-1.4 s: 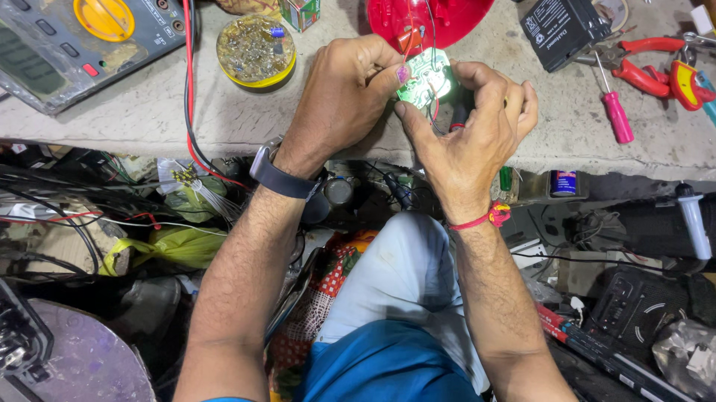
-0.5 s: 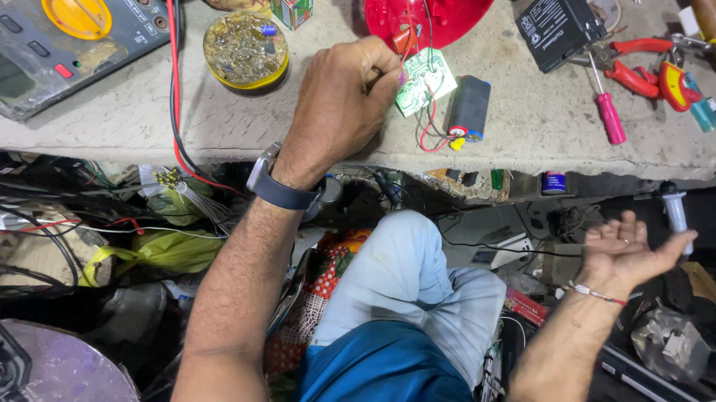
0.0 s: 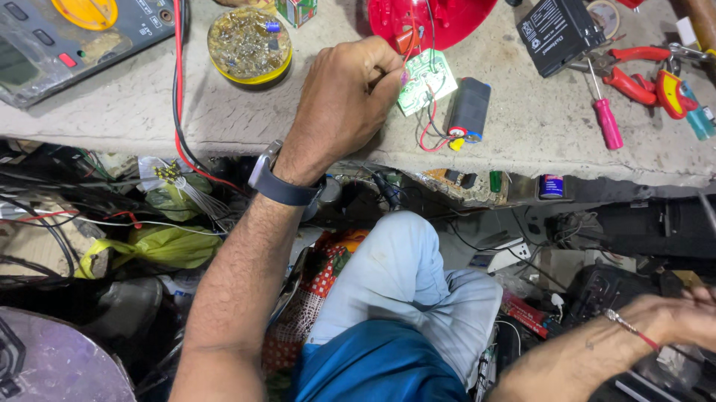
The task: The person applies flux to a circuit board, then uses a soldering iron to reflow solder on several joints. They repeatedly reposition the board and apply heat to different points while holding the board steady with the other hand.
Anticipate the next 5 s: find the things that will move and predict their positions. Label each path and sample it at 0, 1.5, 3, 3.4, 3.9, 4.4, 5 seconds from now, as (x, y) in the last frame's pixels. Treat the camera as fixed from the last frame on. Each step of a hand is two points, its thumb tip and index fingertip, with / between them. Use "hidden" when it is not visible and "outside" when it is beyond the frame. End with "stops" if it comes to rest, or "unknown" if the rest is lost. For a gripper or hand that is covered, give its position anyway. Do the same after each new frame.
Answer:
soldering iron with pale blue handle: (709, 218) (540, 119) (555, 124) (593, 133) outside (706, 211) (678, 214)
thin red lamp wire: (411, 45) (420, 46) (424, 43) (411, 39) (370, 13) (361, 13) (385, 13)
left hand: (400, 74)/(392, 76) (409, 73)/(404, 82) (406, 76)/(406, 84) (407, 64)/(402, 74) (359, 51)/(358, 56) (344, 49)/(345, 40) (362, 43)/(359, 47)
right hand: outside (586, 134)/(586, 133) (588, 130)/(583, 137) (628, 148)/(613, 149) outside outside/(710, 182) (564, 185)/(561, 193)

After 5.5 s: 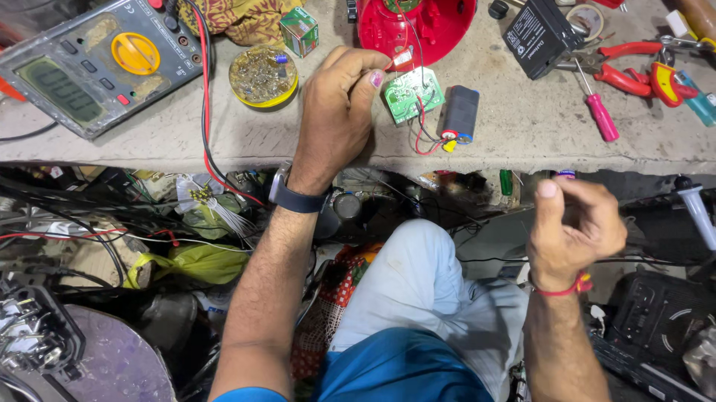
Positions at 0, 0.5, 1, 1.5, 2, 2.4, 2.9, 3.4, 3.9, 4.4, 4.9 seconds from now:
green circuit board: (414, 94) (414, 94) (415, 92) (409, 91) (409, 91) (409, 91) (405, 86) stops
thin red lamp wire: (392, 61) (398, 74) (428, 34) (430, 35) (430, 35) (433, 39) (429, 34) stops
left hand: (376, 72)/(382, 63) (388, 72)/(380, 49) (414, 128)/(406, 63) (410, 124)/(398, 64) (412, 127)/(397, 67) (416, 127)/(402, 64) (411, 120)/(402, 48) stops
right hand: (547, 175)/(560, 179) (408, 73)/(404, 65) (438, 86)/(437, 80) (431, 86)/(433, 77) (432, 89)/(432, 78) (434, 96)/(433, 82) (433, 83)/(435, 77) (422, 82)/(424, 73) (421, 87)/(426, 77) (423, 84)/(427, 74) (424, 80)/(428, 71)

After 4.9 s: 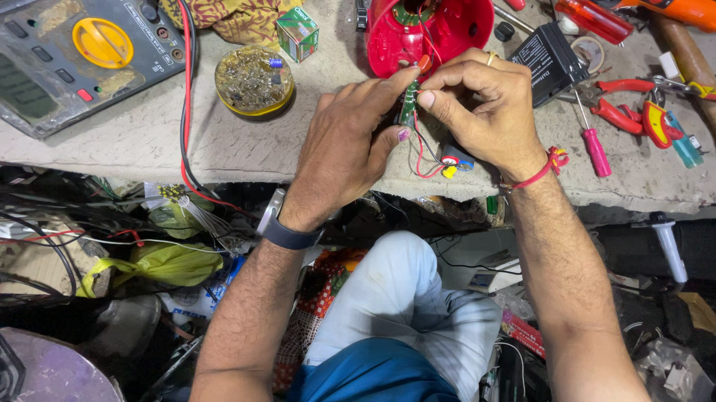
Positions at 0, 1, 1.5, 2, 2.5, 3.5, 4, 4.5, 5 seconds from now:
green circuit board: (409, 103) (406, 102) (396, 99) (394, 100) (390, 100) (390, 102) (399, 103) stops
thin red lamp wire: (433, 49) (433, 48) (427, 53) (421, 51) (419, 54) (421, 48) (428, 45) stops
left hand: (404, 138)/(411, 66) (398, 136)/(409, 66) (380, 120)/(402, 57) (370, 101)/(395, 72) (369, 102)/(395, 71) (387, 132)/(395, 70) (395, 134)/(402, 69) (399, 133)/(403, 65) (401, 132)/(407, 65)
right hand: (424, 96)/(429, 88) (425, 92)/(431, 86) (418, 96)/(426, 91) (413, 99)/(419, 95) (405, 101)/(409, 94) (407, 94)/(413, 87) (418, 87)/(424, 84) (418, 86)/(424, 80) (417, 93)/(423, 88)

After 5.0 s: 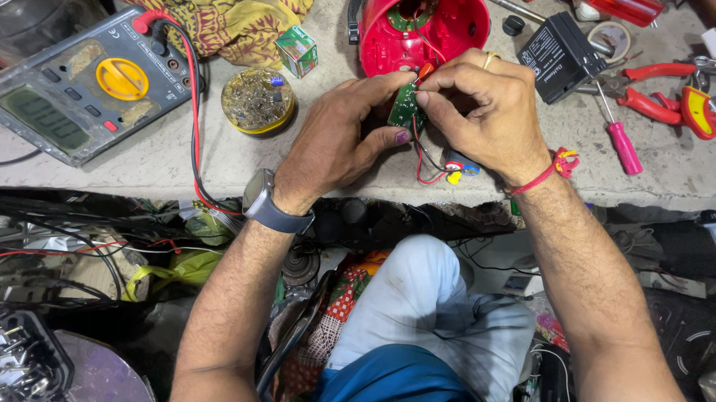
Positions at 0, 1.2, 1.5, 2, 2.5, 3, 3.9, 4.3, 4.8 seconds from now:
right hand: (423, 97)/(429, 91) (424, 86)/(432, 84) (432, 112)/(429, 107) (429, 124)/(428, 116) (431, 122)/(430, 113) (433, 117)/(435, 113) (415, 117)/(419, 107) (415, 115)/(420, 106) (422, 114)/(425, 105)

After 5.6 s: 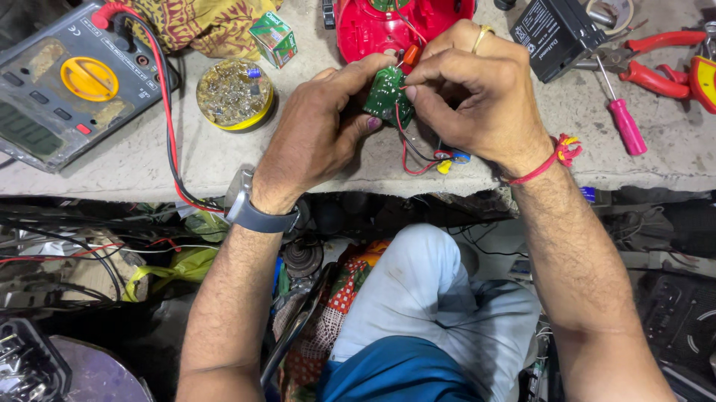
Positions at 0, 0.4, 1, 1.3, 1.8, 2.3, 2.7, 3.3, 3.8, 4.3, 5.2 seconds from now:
left hand: (377, 122)/(386, 51) (378, 120)/(383, 57) (373, 123)/(379, 61) (374, 123)/(382, 63) (377, 124)/(383, 61) (379, 123)/(385, 59) (380, 122)/(386, 57) (380, 121)/(386, 57) (379, 123)/(386, 58) (381, 122)/(388, 57) (376, 116)/(380, 64)
right hand: (417, 89)/(419, 83) (413, 81)/(413, 72) (408, 81)/(410, 74) (405, 80)/(407, 73) (410, 76)/(409, 68) (414, 67)/(417, 63) (414, 66)/(417, 62) (419, 69)/(421, 68) (419, 91)/(421, 87) (415, 88)/(418, 81) (417, 79)/(411, 74)

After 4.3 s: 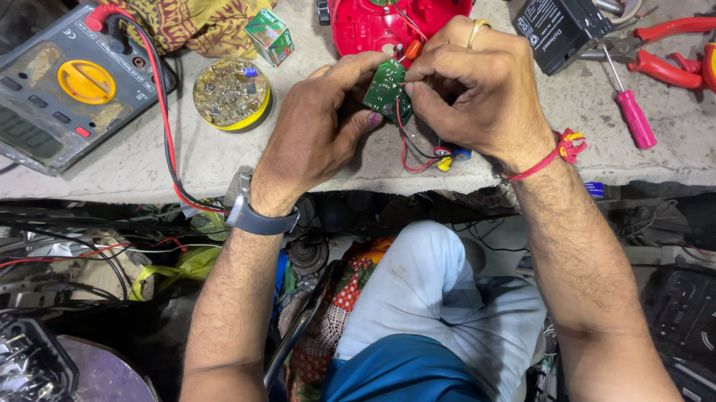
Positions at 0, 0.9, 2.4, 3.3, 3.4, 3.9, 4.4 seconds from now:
green circuit board: (388, 89) (385, 92) (384, 106) (406, 79) (400, 80) (403, 81) (398, 87)
thin red lamp wire: (414, 27) (410, 27) (409, 46) (371, 11) (371, 6) (373, 1) (368, 25)
left hand: (381, 119)/(387, 52) (375, 113)/(378, 60) (380, 97)/(407, 69) (380, 80)/(385, 61) (380, 75)/(386, 55) (366, 79)/(383, 64) (379, 90)/(374, 80)
right hand: (415, 84)/(417, 77) (416, 74)/(410, 69) (398, 101)/(417, 87) (393, 120)/(433, 52) (390, 120)/(427, 55) (407, 114)/(433, 49) (410, 115)/(428, 50)

